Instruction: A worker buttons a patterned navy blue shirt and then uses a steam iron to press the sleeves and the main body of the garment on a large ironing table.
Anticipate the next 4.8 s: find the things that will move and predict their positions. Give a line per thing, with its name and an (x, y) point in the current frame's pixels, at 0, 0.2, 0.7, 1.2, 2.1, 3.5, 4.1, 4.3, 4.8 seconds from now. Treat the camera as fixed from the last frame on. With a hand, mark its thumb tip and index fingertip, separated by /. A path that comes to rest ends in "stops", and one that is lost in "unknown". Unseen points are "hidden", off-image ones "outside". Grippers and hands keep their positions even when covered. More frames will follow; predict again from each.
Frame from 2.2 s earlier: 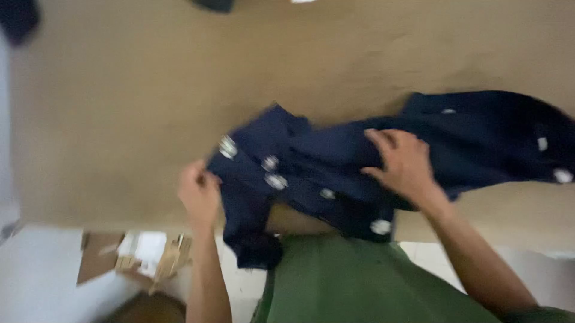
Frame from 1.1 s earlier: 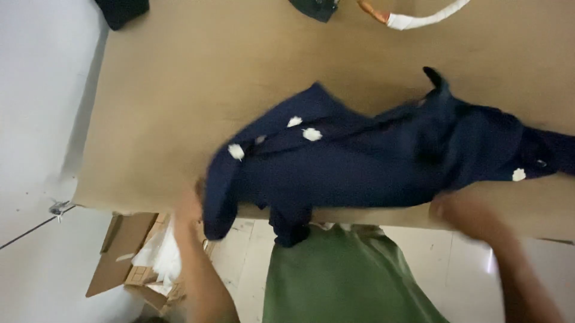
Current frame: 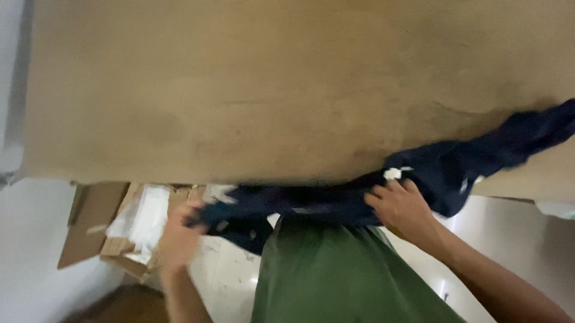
navy blue shirt with white flowers: (341, 202) (290, 207) (310, 240) (336, 223) (360, 293) (321, 170) (292, 140) (277, 131) (266, 129)
left hand: (212, 219)/(206, 198) (143, 232)/(111, 220) (197, 267)/(204, 272) (256, 193)/(258, 221) (363, 257)/(368, 223) (126, 205)/(103, 211) (219, 108)/(189, 93) (339, 119)/(334, 97) (314, 115)/(313, 91)
right hand: (377, 210)/(370, 203) (375, 192)/(389, 203) (401, 264)/(397, 250) (419, 191)/(420, 174) (375, 252)/(357, 222) (522, 73)/(522, 73) (402, 82)/(416, 73) (389, 115)/(397, 105) (513, 142)/(510, 146)

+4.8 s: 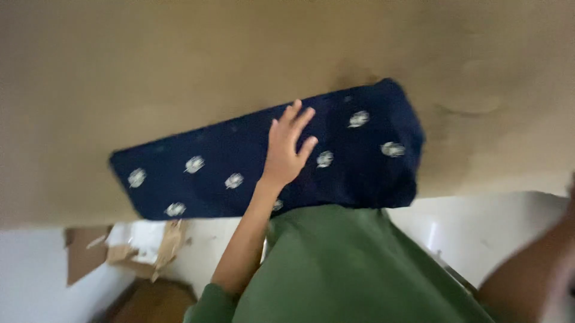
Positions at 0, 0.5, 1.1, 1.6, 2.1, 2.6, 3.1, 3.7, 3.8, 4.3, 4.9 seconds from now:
navy blue shirt with white flowers: (261, 161) (285, 168) (286, 158) (277, 166) (279, 171) (282, 170) (281, 171) (273, 169) (274, 167) (275, 175) (275, 175)
left hand: (312, 141)/(310, 114) (215, 173)/(208, 168) (243, 117)/(202, 101) (364, 152)/(361, 146) (362, 155)/(365, 149) (374, 160)/(381, 158) (372, 160)/(379, 157) (355, 144)/(358, 143) (357, 144)/(358, 143) (354, 142)/(355, 140) (361, 158)/(370, 155)
right hand: (526, 143)/(522, 148) (384, 114)/(403, 90) (376, 101)/(395, 83) (364, 149)/(365, 141) (363, 167)/(366, 160) (369, 160)/(382, 156) (366, 166)/(371, 153) (407, 128)/(418, 113) (400, 133)/(413, 121) (368, 151)/(368, 149) (364, 152)/(384, 149)

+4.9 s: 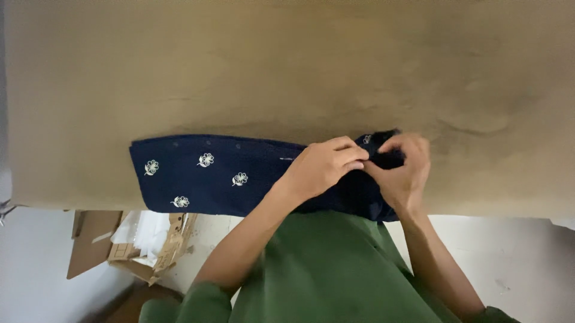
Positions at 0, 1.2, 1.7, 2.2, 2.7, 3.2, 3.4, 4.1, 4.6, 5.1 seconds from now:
navy blue shirt with white flowers: (271, 170) (309, 190) (319, 199) (349, 197) (346, 191) (324, 186) (325, 191) (325, 195) (338, 196) (324, 184)
left hand: (356, 158)/(365, 155) (334, 151)/(335, 150) (341, 166)/(343, 162) (352, 176)/(355, 171) (360, 168)/(360, 157) (324, 161)/(324, 156) (325, 165)/(328, 162) (329, 169)/(329, 164) (330, 165)/(339, 166) (309, 168)/(309, 163)
right hand: (360, 154)/(379, 152) (339, 169)/(342, 163) (342, 166)/(352, 160) (361, 138)/(362, 136) (368, 155)/(363, 156) (347, 155)/(351, 147) (332, 164)/(329, 162) (337, 174)/(342, 160) (339, 163)/(339, 162) (335, 165)/(336, 153)

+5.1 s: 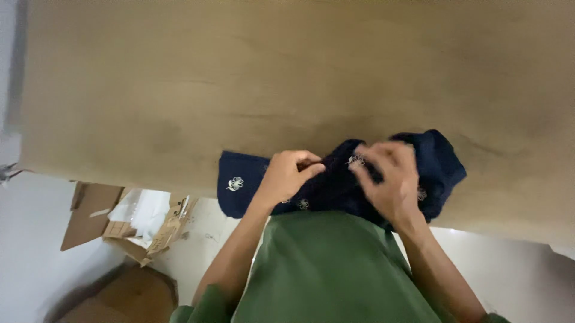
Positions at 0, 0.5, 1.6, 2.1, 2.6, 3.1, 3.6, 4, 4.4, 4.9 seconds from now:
navy blue shirt with white flowers: (340, 184) (369, 162) (344, 197) (351, 187) (346, 200) (352, 200) (349, 199) (346, 210) (388, 173) (393, 174)
left hand: (325, 166)/(325, 162) (318, 154)/(314, 150) (341, 168)/(343, 168) (330, 172)/(328, 171) (341, 168)/(338, 166) (352, 163)/(345, 167) (354, 161)/(352, 161) (345, 175)/(346, 175) (336, 185)/(347, 174) (317, 179)/(315, 172)
right hand: (352, 166)/(355, 154) (326, 183)/(321, 175) (342, 168)/(350, 163) (362, 156)/(365, 153) (342, 171)/(342, 164) (353, 163)/(354, 159) (358, 179)/(363, 180) (340, 184)/(358, 174) (337, 183)/(349, 175) (338, 172)/(338, 167)

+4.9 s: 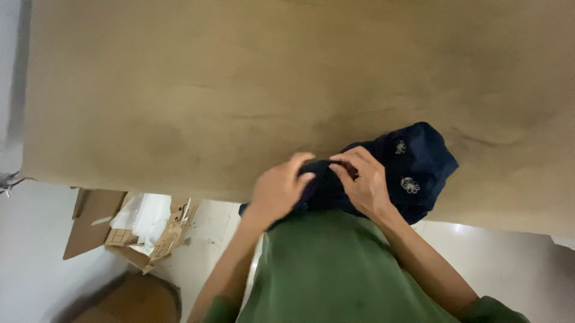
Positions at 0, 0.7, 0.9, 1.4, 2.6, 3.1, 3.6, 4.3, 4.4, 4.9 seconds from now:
navy blue shirt with white flowers: (386, 166) (375, 175) (376, 172) (375, 177) (386, 175) (309, 191) (295, 201) (284, 272) (291, 274) (396, 310)
left hand: (312, 173)/(310, 167) (307, 173)/(308, 177) (306, 176)/(308, 176) (308, 179)/(309, 181) (304, 193)/(302, 193) (116, 195)/(119, 202) (104, 218)/(116, 228) outside outside outside/(370, 303)
right hand: (333, 166)/(332, 161) (314, 181)/(313, 175) (315, 181)/(315, 176) (315, 188)/(314, 179) (317, 187)/(324, 173) (416, 189)/(425, 193) (374, 186)/(394, 192) (429, 241)/(430, 226) (437, 254)/(442, 240) outside

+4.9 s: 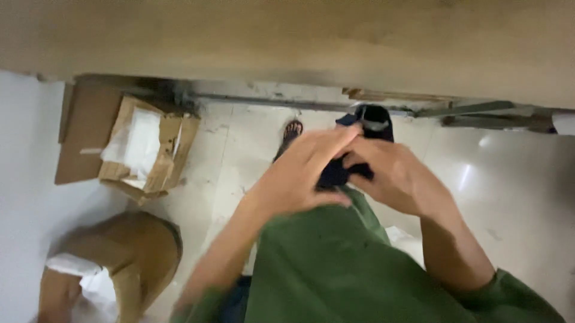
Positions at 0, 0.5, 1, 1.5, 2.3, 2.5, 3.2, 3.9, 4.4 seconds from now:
navy blue shirt with white flowers: (364, 135) (365, 155) (332, 129) (265, 125) (151, 140) (158, 80) outside outside outside
left hand: (337, 193)/(334, 124) (376, 198)/(370, 149) (348, 181)/(334, 153) (204, 121)/(214, 142) outside/(5, 179) outside outside outside outside
right hand: (353, 176)/(339, 153) (382, 195)/(386, 166) (370, 160)/(383, 147) (345, 111)/(338, 105) (404, 100)/(413, 88) (438, 59)/(432, 51) (249, 5)/outside outside outside

